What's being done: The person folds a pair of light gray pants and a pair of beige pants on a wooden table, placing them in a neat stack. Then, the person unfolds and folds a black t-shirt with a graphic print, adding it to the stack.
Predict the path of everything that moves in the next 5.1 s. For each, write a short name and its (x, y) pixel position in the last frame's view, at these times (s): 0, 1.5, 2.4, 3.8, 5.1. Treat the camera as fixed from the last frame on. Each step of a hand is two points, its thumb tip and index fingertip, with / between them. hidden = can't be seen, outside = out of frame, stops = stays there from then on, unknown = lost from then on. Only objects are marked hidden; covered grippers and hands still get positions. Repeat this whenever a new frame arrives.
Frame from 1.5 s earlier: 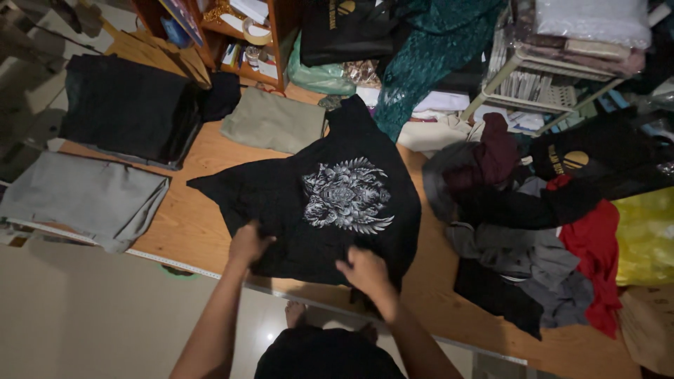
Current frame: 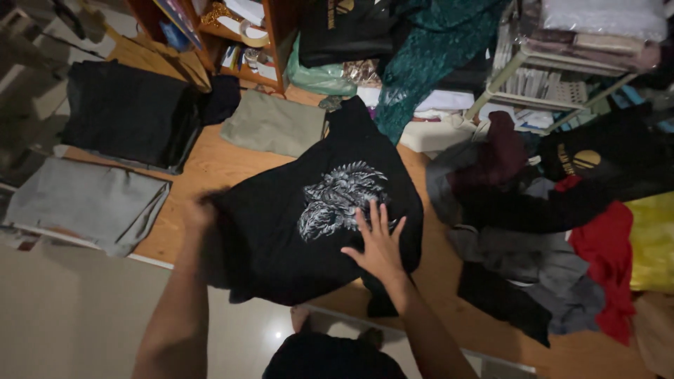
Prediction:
black t-shirt with graphic print: (316, 216) (305, 214) (305, 220) (301, 173) (334, 119)
left hand: (212, 203)/(213, 196) (250, 288)/(228, 287) (184, 284)/(172, 266) (130, 173)/(121, 158) outside/(110, 12)
right hand: (341, 249)/(359, 207) (394, 289)/(385, 283) (404, 277)/(406, 275) (492, 129)/(498, 115) (581, 34)/(579, 24)

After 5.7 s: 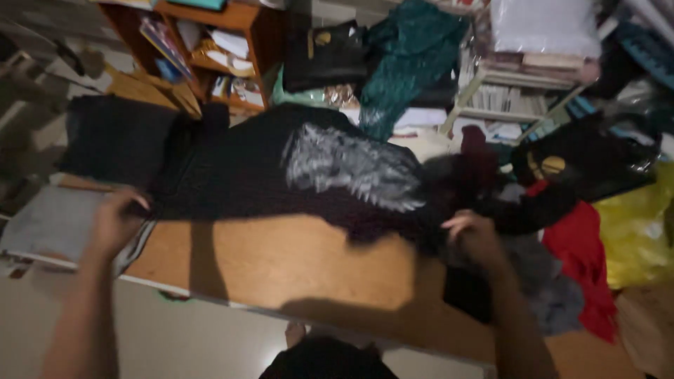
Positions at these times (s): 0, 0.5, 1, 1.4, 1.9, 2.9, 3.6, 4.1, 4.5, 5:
black t-shirt with graphic print: (300, 171) (304, 204) (298, 218) (299, 221) (297, 217) (302, 212) (293, 221) (288, 221) (291, 223) (293, 216)
left hand: (137, 215)/(144, 206) (204, 268)/(191, 253) (177, 289)/(160, 271) (196, 261)/(177, 260) (197, 222)/(185, 214) (226, 120)/(215, 111) (221, 278)/(201, 255) (292, 306)/(296, 302) (332, 341)/(336, 328) (332, 344)/(332, 322)
right hand: (461, 226)/(456, 227) (356, 322)/(359, 298) (395, 332)/(392, 330) (378, 269)/(385, 258) (374, 268)/(380, 263) (359, 263)/(367, 253) (399, 237)/(411, 237) (356, 334)/(349, 327) (362, 339)/(358, 334) (357, 354)/(359, 337)

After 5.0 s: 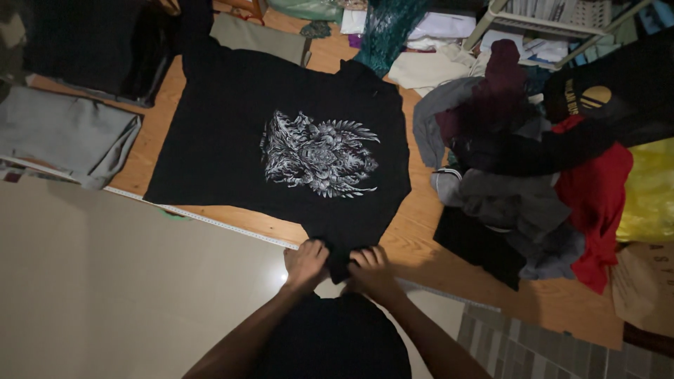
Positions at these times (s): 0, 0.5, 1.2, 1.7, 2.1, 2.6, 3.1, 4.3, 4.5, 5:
black t-shirt with graphic print: (284, 144) (284, 149) (277, 151) (283, 150) (289, 151) (285, 172) (292, 160) (289, 57) (303, 83) (280, 90)
left hand: (325, 272)/(325, 253) (318, 252)/(315, 249) (323, 260)/(327, 254) (229, 223)/(227, 214) (162, 216)/(167, 204) (131, 227)/(128, 222) (162, 159)/(162, 167) outside outside (1, 26)/outside
right hand: (348, 282)/(351, 267) (369, 241)/(370, 239) (365, 256)/(357, 245) (353, 265)/(350, 256) (359, 275)/(354, 267) (395, 266)/(387, 267) (417, 145)/(415, 150) outside outside (543, 42)/(554, 27)

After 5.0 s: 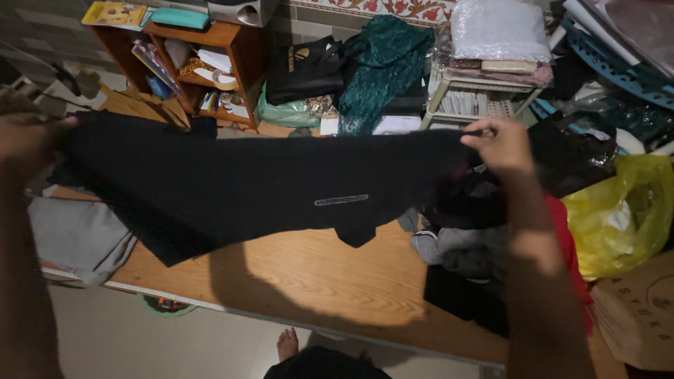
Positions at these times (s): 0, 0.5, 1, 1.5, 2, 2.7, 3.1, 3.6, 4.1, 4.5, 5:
black t-shirt with graphic print: (276, 184) (260, 137) (275, 216) (286, 246) (286, 247) (284, 251) (284, 247) stops
left hand: (64, 151)/(67, 125) (58, 96)/(35, 84) (158, 236)/(147, 223) (174, 280)/(162, 264) (171, 266)/(156, 262) (332, 252)/(325, 242) (323, 282)/(330, 277) (327, 287)/(329, 275) (238, 207)/(237, 192) (222, 200)/(222, 186) (192, 207)/(192, 201)
right hand: (465, 141)/(469, 132) (468, 88)/(472, 86) (396, 259)/(400, 254) (410, 305)/(406, 301) (354, 288)/(359, 269) (354, 234)/(362, 226) (377, 291)/(369, 284) (363, 288)/(365, 281) (362, 190)/(372, 185) (357, 182)/(368, 172) (371, 177)/(368, 170)

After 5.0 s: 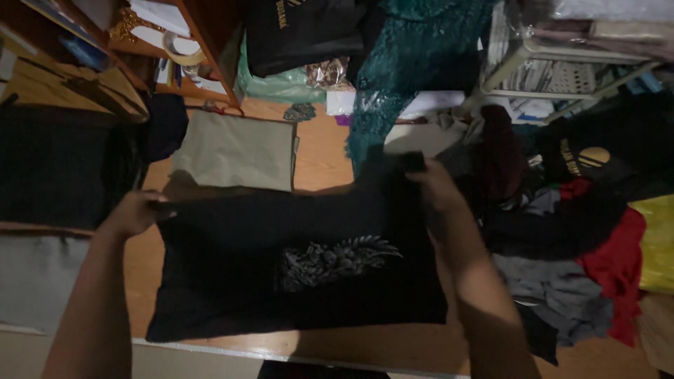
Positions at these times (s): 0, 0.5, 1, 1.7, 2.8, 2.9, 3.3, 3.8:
black t-shirt with graphic print: (297, 263) (288, 286) (301, 286) (296, 285) (296, 275) (295, 277) stops
left hand: (171, 215)/(169, 207) (163, 274)/(163, 270) (179, 261)/(170, 260) (315, 309)/(319, 303) (379, 263)/(353, 232) (379, 264)/(362, 234) (378, 274)/(375, 250) (368, 249)/(362, 245)
right hand: (405, 175)/(399, 162) (423, 323)/(408, 317) (429, 244)/(422, 232) (431, 283)/(421, 279) (397, 249)/(405, 237) (396, 249)/(402, 238) (391, 247)/(399, 245) (404, 243)/(411, 247)

